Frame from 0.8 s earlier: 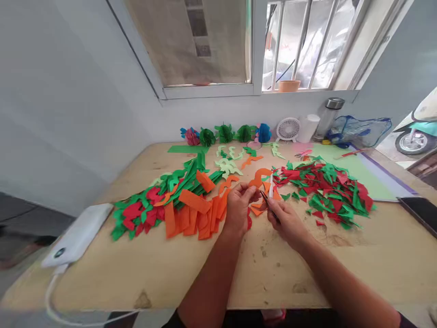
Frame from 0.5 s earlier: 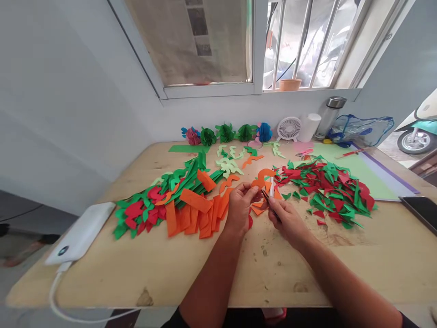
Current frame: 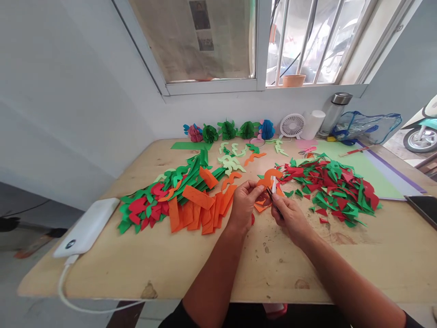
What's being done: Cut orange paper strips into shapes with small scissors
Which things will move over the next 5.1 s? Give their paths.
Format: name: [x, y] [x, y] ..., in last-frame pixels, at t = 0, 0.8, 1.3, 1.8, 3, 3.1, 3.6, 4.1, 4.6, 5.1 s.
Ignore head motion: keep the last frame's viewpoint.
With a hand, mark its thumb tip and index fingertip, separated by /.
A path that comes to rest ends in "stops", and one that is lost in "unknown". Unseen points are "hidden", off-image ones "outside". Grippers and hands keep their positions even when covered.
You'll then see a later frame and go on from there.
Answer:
right hand: [272, 193]/[277, 216] [272, 193]/[276, 214] [271, 193]/[277, 215] [271, 193]/[271, 211] [272, 193]/[269, 208] [272, 193]/[269, 209] [272, 192]/[278, 215] [273, 192]/[279, 216] [273, 193]/[279, 217] [272, 193]/[274, 213]

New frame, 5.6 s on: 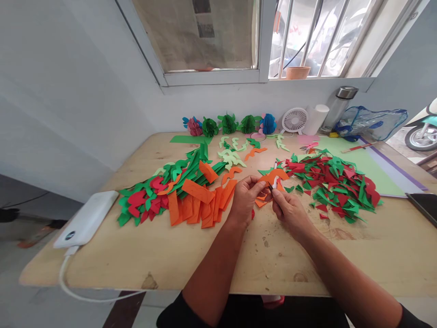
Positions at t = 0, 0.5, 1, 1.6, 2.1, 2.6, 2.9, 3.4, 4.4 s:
small black scissors: [272, 190] [274, 189] [274, 188] [274, 188] [282, 190] [292, 185] [291, 186] [289, 186] [272, 192]
curved orange paper cutout: [272, 174] [273, 174] [274, 172] [270, 170] [270, 170] [276, 184] [276, 185] [275, 184] [266, 171]
left hand: [268, 183]/[263, 188] [269, 183]/[265, 187] [270, 184]/[267, 187] [268, 183]/[266, 186] [268, 183]/[265, 187] [276, 191]/[270, 194] [276, 190]/[270, 192] [274, 186]/[269, 189] [261, 178]/[257, 182]
right hand: [272, 189]/[270, 205] [273, 188]/[277, 208] [274, 187]/[273, 203] [274, 187]/[272, 203] [282, 185]/[274, 196] [281, 185]/[283, 191] [280, 186]/[282, 191] [278, 186]/[282, 193] [266, 195]/[273, 206]

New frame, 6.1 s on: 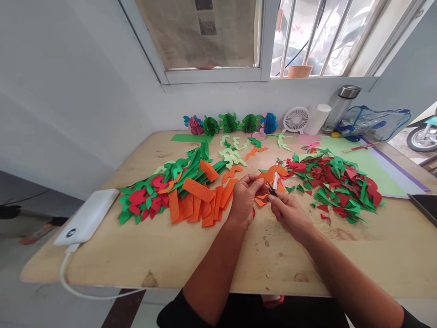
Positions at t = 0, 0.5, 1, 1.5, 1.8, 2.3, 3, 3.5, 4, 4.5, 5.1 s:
small black scissors: [272, 191] [272, 191] [272, 191] [276, 189] [279, 187] [281, 187] [280, 187] [276, 189] [280, 188] stops
right hand: [267, 194]/[275, 208] [267, 194]/[274, 207] [266, 195]/[274, 206] [269, 192]/[272, 201] [272, 191]/[275, 199] [274, 190]/[273, 197] [273, 191]/[276, 200] [269, 194]/[275, 202] [272, 192]/[276, 199] stops

